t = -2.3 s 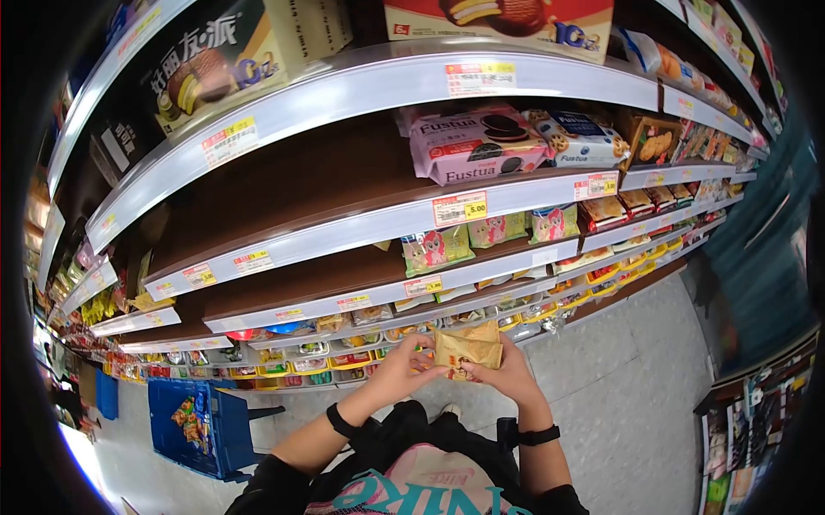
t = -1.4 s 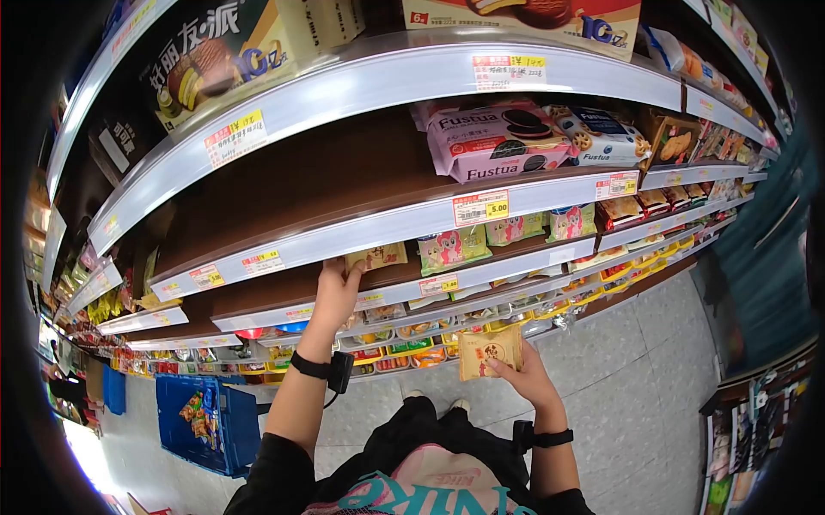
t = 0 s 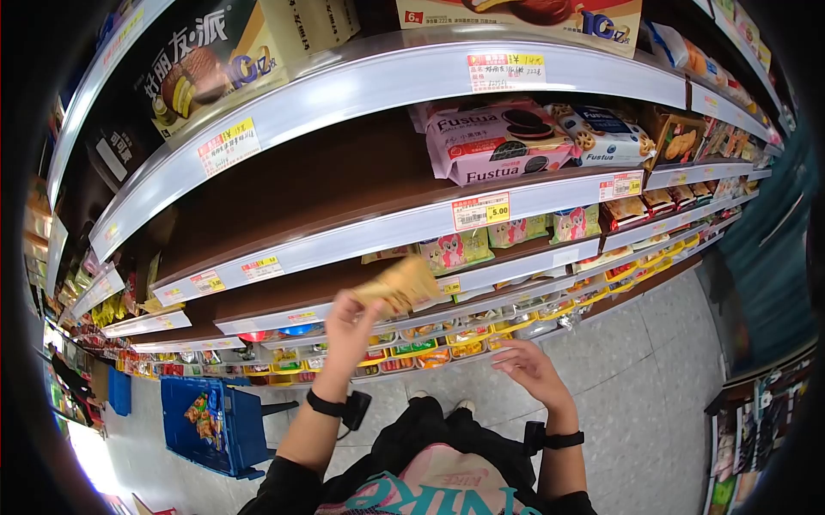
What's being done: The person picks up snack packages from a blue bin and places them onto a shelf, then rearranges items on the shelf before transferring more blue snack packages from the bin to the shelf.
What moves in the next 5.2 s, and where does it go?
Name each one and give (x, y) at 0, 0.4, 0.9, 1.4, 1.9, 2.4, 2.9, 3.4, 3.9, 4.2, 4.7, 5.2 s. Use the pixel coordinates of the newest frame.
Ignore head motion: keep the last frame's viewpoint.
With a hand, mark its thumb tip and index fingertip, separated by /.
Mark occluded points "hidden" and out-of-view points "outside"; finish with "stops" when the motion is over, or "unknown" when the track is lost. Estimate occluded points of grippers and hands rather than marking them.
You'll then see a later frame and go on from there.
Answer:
tan snack packet: (400, 286) (386, 268) (393, 265) (393, 266) (395, 265) (400, 264) (401, 263) (414, 256) (414, 253) (409, 254) (399, 256) (399, 256)
left hand: (380, 305)/(376, 297) (359, 270)/(357, 269) (370, 257)/(357, 244) (368, 257)/(359, 246) (374, 259)/(356, 241) (400, 258)/(384, 240) (405, 254)/(383, 237) (430, 262)/(400, 232) (442, 264)/(411, 223) (407, 252)/(377, 223) (388, 238)/(373, 216) (382, 241)/(375, 218)
right hand: (504, 370)/(503, 345) (511, 376)/(509, 354) (511, 376)/(510, 357) (509, 379)/(509, 359) (506, 378)/(505, 358) (505, 380)/(504, 361) (500, 381)/(499, 361) (501, 382)/(500, 363) (504, 383)/(504, 364) (510, 384)/(509, 364) (506, 401)/(509, 380) (472, 420)/(479, 398)

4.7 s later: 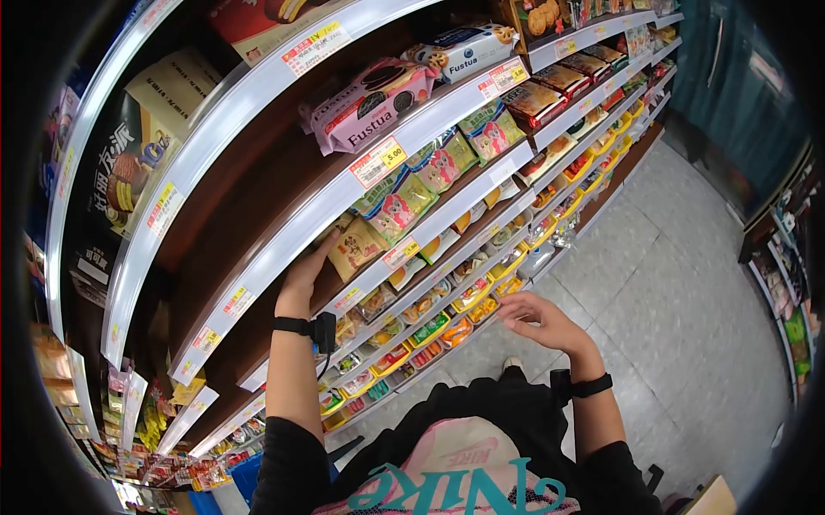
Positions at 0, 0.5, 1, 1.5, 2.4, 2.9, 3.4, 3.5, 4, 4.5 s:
left hand: (334, 234)/(318, 224) (329, 238)/(319, 224) (323, 244)/(312, 223) (312, 235)/(299, 216) (386, 463)/(393, 444) (340, 493)/(341, 476) (301, 507)/(301, 498) (304, 511)/(304, 502) outside outside/(304, 513)
right hand: (509, 327)/(502, 305) (483, 360)/(481, 336) (472, 374)/(470, 351) (467, 386)/(468, 362) (471, 490)/(473, 471) outside/(405, 506) outside/(312, 508) outside/(307, 512) outside outside

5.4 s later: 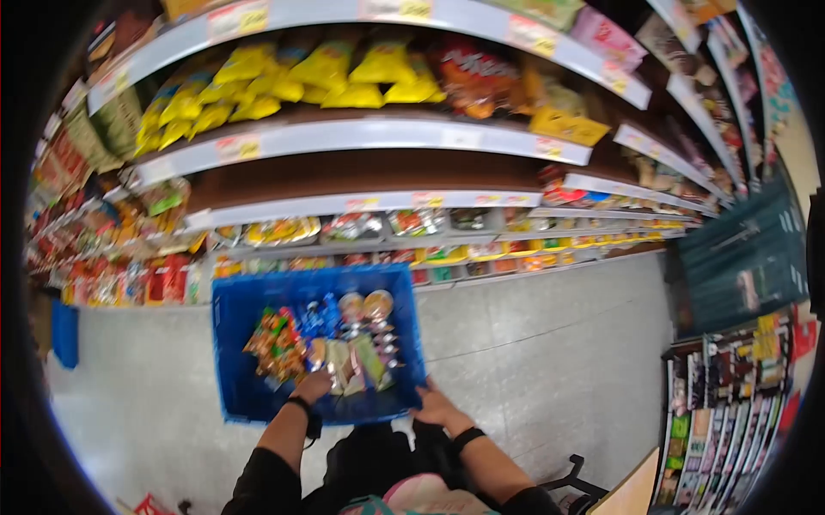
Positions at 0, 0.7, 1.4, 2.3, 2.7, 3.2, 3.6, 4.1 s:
blue cookie pack: hidden (331, 309) (331, 309) (331, 328) (417, 382) (417, 391) (404, 394) (402, 393)
blue cookie pack: hidden hidden hidden (326, 328) (410, 379) (414, 388) (399, 392) (397, 392)
left hand: (329, 386)/(329, 384) (336, 343)/(332, 342) (339, 313)/(337, 326) (337, 342)/(331, 346) (413, 404)/(400, 389) (346, 368)/(349, 367) (312, 338)/(305, 330) (315, 322)/(306, 313)
right hand: (408, 413)/(417, 388) (409, 412)/(419, 391) (406, 411)/(417, 389) (407, 402)/(419, 377) (403, 387)/(402, 375) (405, 397)/(412, 384) (386, 399)/(401, 388) (383, 398)/(400, 392)

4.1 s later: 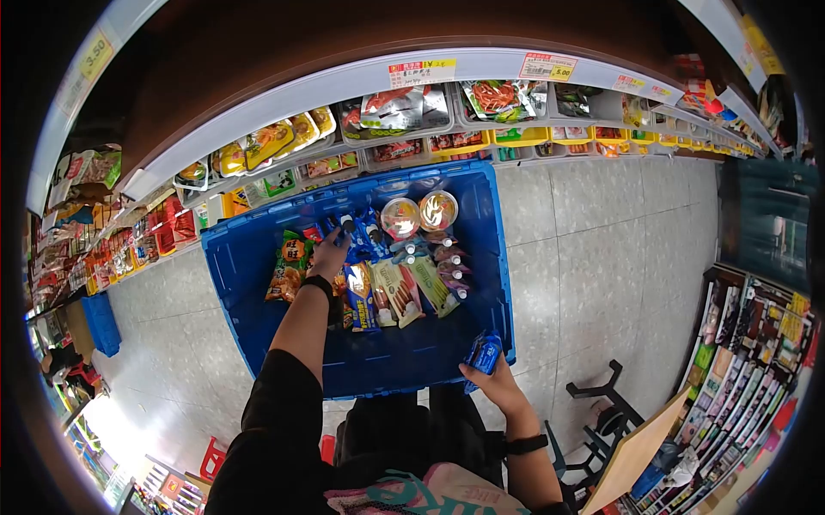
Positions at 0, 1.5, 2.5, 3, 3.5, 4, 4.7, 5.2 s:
blue cookie pack: (485, 357) (498, 361) (494, 359) (500, 341) (584, 360) (688, 357) (728, 273) (745, 215)
blue cookie pack: (476, 353) (485, 356) (482, 353) (489, 335) (576, 358) (686, 352) (725, 266) (743, 207)
blue cookie pack: (348, 232) (361, 240) (349, 232) (377, 282) (524, 353) (669, 344) (751, 208) (768, 140)
blue cookie pack: (330, 232) (339, 245) (335, 234) (365, 276) (556, 349) (694, 350) (776, 201) (784, 130)
left hand: (351, 240)/(338, 228) (382, 255)/(348, 256) (376, 251)/(333, 247) (386, 313)/(365, 280) (533, 388)/(512, 338) (666, 378)/(655, 341) (754, 242)/(750, 196) (768, 149)/(767, 113)
right hand: (460, 367)/(478, 346) (474, 369)/(480, 348) (469, 366)/(482, 346) (475, 354)/(489, 327) (571, 386)/(572, 344) (679, 374)/(678, 351) (725, 281)/(718, 265) (746, 216)/(736, 205)

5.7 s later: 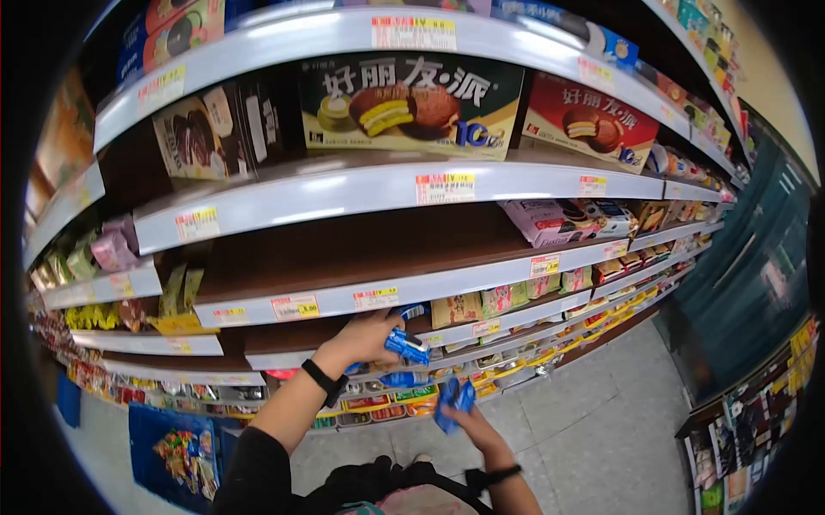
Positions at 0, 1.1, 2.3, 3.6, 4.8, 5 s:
blue cookie pack: (462, 402) (464, 452) (480, 455) (441, 401) (447, 404) (456, 407)
blue cookie pack: (446, 402) (454, 450) (477, 454) (426, 391) (431, 394) (440, 396)
blue cookie pack: (407, 346) (400, 396) (395, 440) (335, 328) (329, 323) (329, 323)
left hand: (391, 360)/(398, 329) (388, 415)/(396, 409) (392, 460)/(392, 447) (339, 346)/(334, 320) (382, 338)/(385, 311) (399, 328)/(398, 298)
right hand: (436, 409)/(437, 394) (449, 454)/(452, 450) (481, 457)/(481, 451) (416, 405)/(426, 387) (425, 408)/(431, 390) (432, 411)/(438, 391)

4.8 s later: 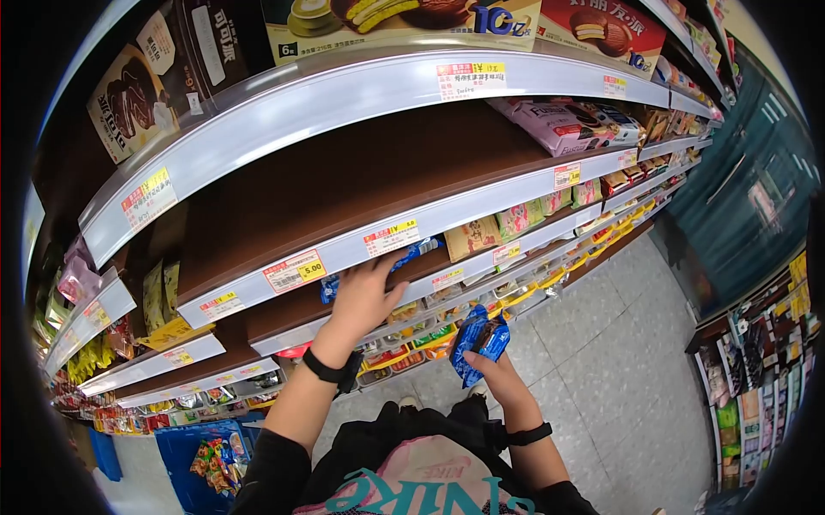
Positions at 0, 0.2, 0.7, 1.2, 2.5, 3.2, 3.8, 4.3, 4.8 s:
blue cookie pack: (490, 346) (501, 347) (508, 346) (503, 342) (441, 301) (426, 253) (405, 257) stops
blue cookie pack: (468, 337) (478, 338) (486, 339) (481, 336) (470, 307) (479, 327) (468, 318) (456, 319) (445, 327)
left hand: (401, 285)/(399, 253) (416, 269)/(409, 235) (405, 252)/(392, 221) (423, 267)/(412, 238) (434, 327)/(430, 290) (407, 276)/(417, 264) (453, 340)/(456, 302) (450, 339)/(454, 303) (439, 329)/(442, 310)
right hand: (466, 356)/(465, 333) (475, 357)/(474, 333) (483, 356)/(482, 335) (480, 351)/(478, 331) (454, 317)/(474, 288) (485, 320)/(482, 305) (467, 328)/(476, 305) (475, 318)/(474, 307) (448, 335)/(460, 308)

